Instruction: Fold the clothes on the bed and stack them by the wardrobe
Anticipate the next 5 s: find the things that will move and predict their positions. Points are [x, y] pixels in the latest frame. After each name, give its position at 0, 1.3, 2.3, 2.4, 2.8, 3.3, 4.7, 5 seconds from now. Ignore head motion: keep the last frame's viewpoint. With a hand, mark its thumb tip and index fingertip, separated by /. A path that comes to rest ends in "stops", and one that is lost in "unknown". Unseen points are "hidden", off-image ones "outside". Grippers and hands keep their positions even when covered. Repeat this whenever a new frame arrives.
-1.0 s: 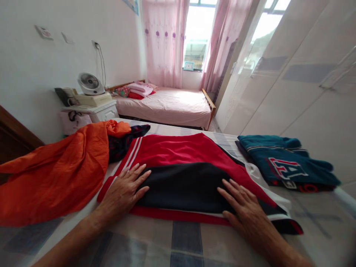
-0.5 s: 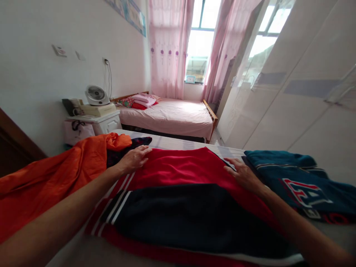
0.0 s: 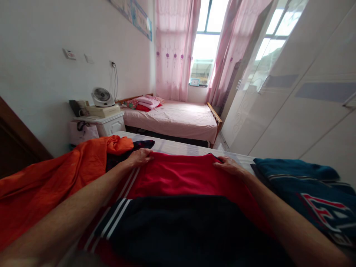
red, navy and white zip jacket: [181, 202] [184, 239] [192, 235] [191, 243] [194, 232] [211, 240] [194, 231] [205, 236]
left hand: [153, 159]/[152, 159] [139, 177]/[145, 175] [171, 202]/[173, 185] [171, 202]/[173, 186] [176, 193]/[180, 178] [207, 209]/[216, 211] unknown
right hand: [214, 165]/[214, 164] [239, 189]/[232, 183] [254, 172]/[245, 160] [266, 204]/[248, 188] [286, 216]/[272, 203] [271, 216]/[258, 195] [278, 211]/[272, 207] [276, 210]/[258, 200]

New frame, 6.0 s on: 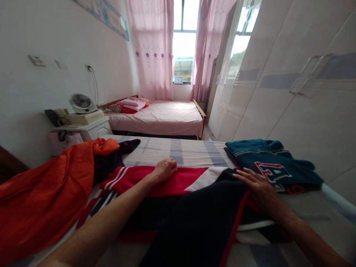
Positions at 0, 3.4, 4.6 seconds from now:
left hand: [177, 167]/[177, 168] [113, 183]/[115, 173] [164, 213]/[168, 191]
right hand: [250, 186]/[234, 176] [229, 165]/[227, 163] [267, 196]/[265, 204]

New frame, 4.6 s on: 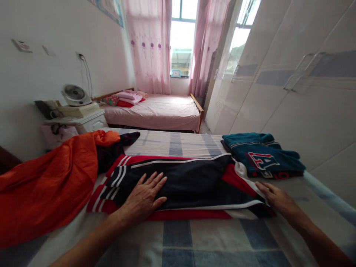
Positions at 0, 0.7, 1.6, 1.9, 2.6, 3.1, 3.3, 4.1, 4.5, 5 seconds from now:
red, navy and white zip jacket: [184, 187] [191, 185] [143, 187] [145, 183] [184, 179] [184, 179] [185, 178] [184, 180] [185, 177] [185, 176]
left hand: [167, 197]/[169, 179] [188, 189]/[186, 173] [113, 219]/[117, 214] [121, 188]/[123, 187] [157, 157]/[159, 154] [171, 181]/[170, 170] [180, 160]/[183, 154] unknown
right hand: [257, 181]/[255, 189] [248, 175]/[246, 159] [160, 147]/[162, 144] [159, 158]/[162, 161] [213, 180]/[213, 177] [196, 176]/[191, 169] [205, 154]/[203, 158] [198, 152]/[199, 150] [199, 150]/[200, 146] [200, 150]/[199, 143]

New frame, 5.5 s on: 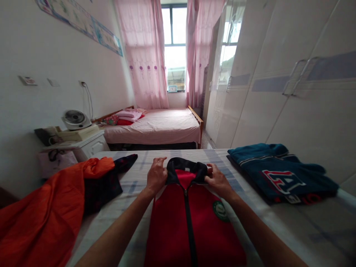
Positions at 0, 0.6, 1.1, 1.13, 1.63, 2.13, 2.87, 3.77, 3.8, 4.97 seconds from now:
left hand: [166, 169]/[169, 158] [176, 159]/[174, 157] [178, 180]/[179, 168] [178, 184]/[179, 170] [172, 202]/[172, 184] [171, 203]/[173, 183] [169, 203]/[172, 185] [168, 202]/[171, 185] [168, 202]/[171, 185] [164, 194]/[167, 182]

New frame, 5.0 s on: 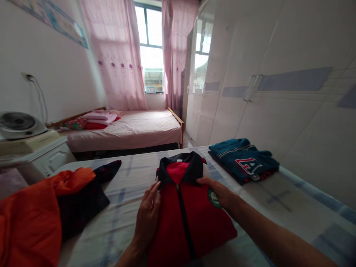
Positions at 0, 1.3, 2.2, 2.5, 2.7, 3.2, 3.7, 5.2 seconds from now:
red, navy and white zip jacket: [186, 206] [244, 153] stops
orange jacket: [31, 219] [31, 219] [31, 219] [31, 219] [31, 219] [31, 219] [31, 219] [177, 232]
left hand: [159, 194]/[161, 182] [158, 195]/[160, 188] [156, 200]/[159, 194] [160, 197]/[162, 194] [160, 196]/[163, 194] [163, 197]/[165, 193] [102, 191]/[104, 181] [151, 250]/[148, 217]
right hand: [197, 183]/[192, 182] [244, 167]/[248, 166] [230, 145]/[228, 144] [224, 145]/[225, 140] [202, 181]/[198, 169] [196, 212]/[188, 199] [195, 212]/[188, 199] unknown

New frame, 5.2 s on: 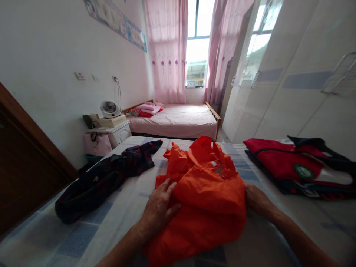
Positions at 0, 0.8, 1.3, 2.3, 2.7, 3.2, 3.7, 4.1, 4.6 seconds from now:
orange jacket: [200, 199] [204, 198] [195, 200] [204, 184] [207, 181] [208, 175] [203, 220] [201, 226] [217, 218]
left hand: [178, 203]/[179, 182] [171, 192]/[169, 186] [169, 187]/[169, 190] [94, 131]/[104, 129] [155, 166]/[152, 170] [166, 172]/[163, 168] [137, 189]/[138, 180] [152, 179]/[149, 176] unknown

